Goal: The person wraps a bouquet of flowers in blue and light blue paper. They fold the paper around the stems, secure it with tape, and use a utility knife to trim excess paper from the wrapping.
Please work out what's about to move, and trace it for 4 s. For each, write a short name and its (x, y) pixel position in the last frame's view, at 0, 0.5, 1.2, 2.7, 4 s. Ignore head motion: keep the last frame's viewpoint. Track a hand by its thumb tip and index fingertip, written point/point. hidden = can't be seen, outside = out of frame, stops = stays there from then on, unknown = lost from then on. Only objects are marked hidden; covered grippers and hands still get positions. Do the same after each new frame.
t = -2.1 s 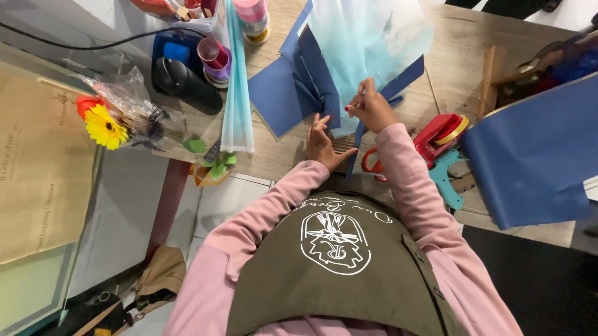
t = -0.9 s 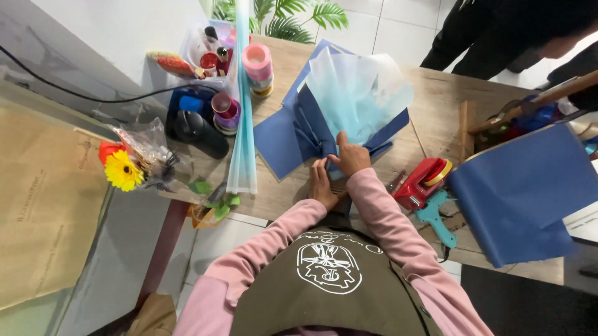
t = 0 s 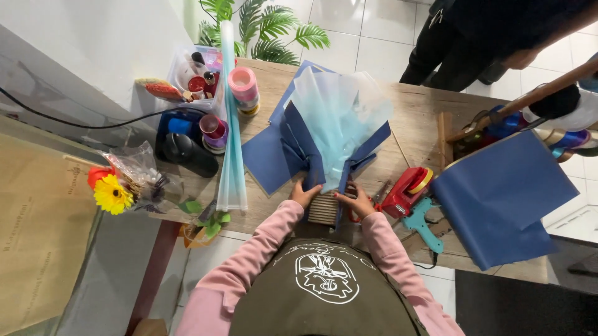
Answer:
blue and light blue bouquet wrapping: (333, 145) (348, 135) stops
left hand: (323, 185)/(304, 176) (340, 175)/(322, 153) (334, 192)/(321, 169) (332, 175)/(332, 152) (289, 193)/(285, 167)
right hand: (332, 192)/(347, 179) (348, 176)/(360, 163) (349, 188)/(367, 171) (351, 185)/(362, 161) (326, 190)/(358, 173)

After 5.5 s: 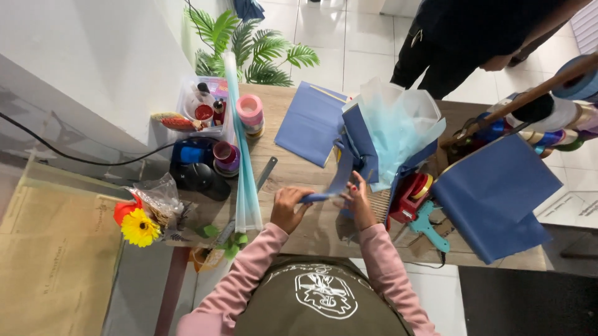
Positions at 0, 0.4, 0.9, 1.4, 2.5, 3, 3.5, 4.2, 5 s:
dark blue paper sheet: (338, 179) (330, 194) (323, 177) (287, 188) (307, 176) (291, 194) (305, 191) (299, 195) (261, 177)
dark blue paper sheet: (310, 123) (310, 123) (310, 123) (310, 123) (310, 123) (310, 123) (310, 123) (310, 123) (297, 174)
left hand: (312, 204)/(314, 193) (313, 223)/(316, 213) (293, 196)/(299, 176) (289, 199)/(274, 186) (288, 187)/(287, 174) (273, 189)/(279, 187) (273, 191)/(266, 182) (275, 199)/(265, 166) (276, 200)/(269, 180)
right hand: (352, 183)/(355, 172) (348, 197)/(353, 196) (330, 206)/(336, 192) (325, 213)/(335, 190) (325, 200)/(319, 193) (333, 194)/(342, 181) (339, 193)/(356, 177) (315, 170)/(314, 152) (311, 198)/(307, 193)

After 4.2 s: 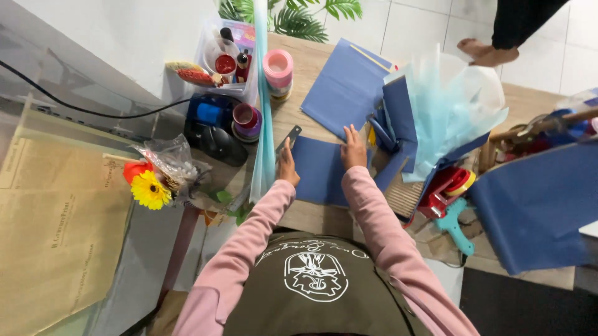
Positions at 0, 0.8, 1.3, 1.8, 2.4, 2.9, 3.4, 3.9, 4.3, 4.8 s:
dark blue paper sheet: (320, 171) (281, 145) stops
dark blue paper sheet: (345, 89) (326, 155) (310, 177) (313, 160) (320, 142) stops
dark blue paper sheet: hidden (343, 91) (342, 103) (344, 110) (348, 167) (337, 176) (324, 188) (317, 190) (316, 191) (390, 169)
left hand: (294, 172)/(288, 135) (294, 173)/(290, 150) (283, 191)/(283, 172) (296, 173)/(293, 152) (308, 169)/(302, 173) (316, 185)/(306, 174) (300, 183)/(294, 177) (296, 193)/(294, 170) (301, 192)/(303, 177) (353, 162)/(361, 147)
right hand: (342, 145)/(344, 126) (334, 177)/(330, 171) (343, 137)/(345, 126) (357, 142)/(361, 132) (359, 193)/(357, 186) (361, 206)/(363, 196) (356, 196)/(362, 196) (334, 202)/(344, 190) (331, 202)/(338, 186) (396, 186)/(417, 174)

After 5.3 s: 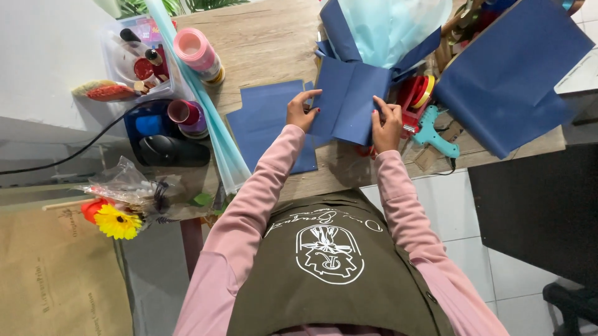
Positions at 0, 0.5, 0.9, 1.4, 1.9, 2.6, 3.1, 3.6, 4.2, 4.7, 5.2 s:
dark blue paper sheet: (351, 101) (355, 98) (357, 99) (325, 112) (288, 147) (287, 148) (286, 149) (295, 149) (283, 150) (283, 149) (279, 141)
left hand: (319, 108)/(321, 89) (326, 102)/(328, 81) (330, 104)/(331, 84) (302, 124)/(298, 104) (289, 163)/(284, 138) (286, 165)/(281, 139) (283, 167)/(277, 141) (295, 150)/(301, 126) (309, 156)/(300, 122) (303, 149)/(288, 117) (302, 142)/(288, 109)
right hand: (374, 111)/(374, 96) (376, 108)/(386, 88) (375, 109)/(386, 90) (347, 118)/(355, 97) (305, 146)/(304, 130) (305, 147)/(297, 127) (300, 150)/(292, 129) (299, 153)/(304, 128) (335, 172)/(335, 167) (310, 102)/(312, 81) (308, 95)/(320, 74)

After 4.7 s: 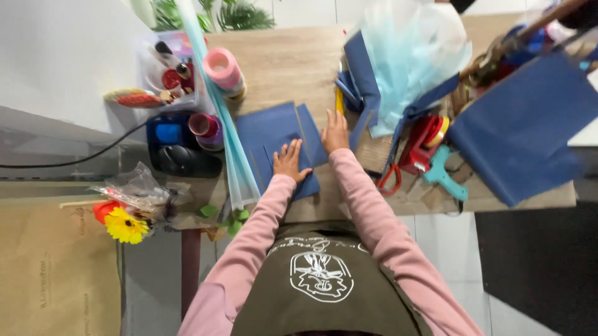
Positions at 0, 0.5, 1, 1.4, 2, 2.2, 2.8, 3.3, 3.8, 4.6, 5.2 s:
yellow utility knife: (339, 99) (331, 108) (338, 193) (343, 218) (346, 216) (342, 214) (338, 208) (342, 201) (346, 217) (337, 211) (335, 190)
left hand: (311, 172)/(300, 139) (311, 165)/(301, 132) (315, 172)/(305, 141) (318, 169)/(307, 140) (318, 169)/(308, 140) (318, 169)/(307, 139) (318, 170)/(307, 139) (320, 183)/(306, 139) stops
right hand: (324, 128)/(328, 108) (322, 120)/(336, 102) (337, 205)/(338, 187) (347, 228)/(342, 212) (348, 228)/(345, 211) (345, 225)/(342, 208) (341, 220)/(334, 195) (342, 212)/(337, 197) (350, 222)/(341, 209) (342, 217)/(333, 202) (340, 200)/(331, 186)

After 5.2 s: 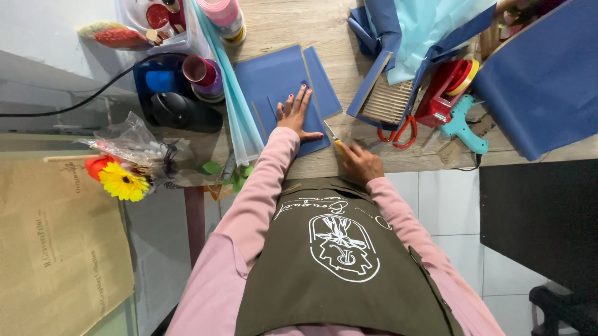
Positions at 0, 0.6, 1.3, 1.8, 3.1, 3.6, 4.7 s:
blue and light blue bouquet wrapping: (411, 45) (411, 45) (411, 45) (411, 45) (411, 45) (411, 45) (421, 30)
dark blue paper sheet: (298, 121) (299, 123) (301, 122) (305, 120) (292, 123) (302, 106) (408, 101)
yellow utility knife: (340, 147) (341, 172) (342, 151) (336, 129) (320, 94) (383, 147) (397, 147)
left hand: (324, 138)/(310, 91) (324, 135)/(311, 92) (327, 139)/(313, 93) (328, 137)/(315, 86) (319, 137)/(309, 86) (314, 112)/(314, 97) (385, 68)/(392, 54)
right hand: (345, 158)/(336, 142) (349, 178)/(337, 168) (349, 158)/(339, 147) (343, 136)/(332, 123) (323, 106)/(320, 87) (379, 154)/(387, 144) (412, 99)/(420, 81)

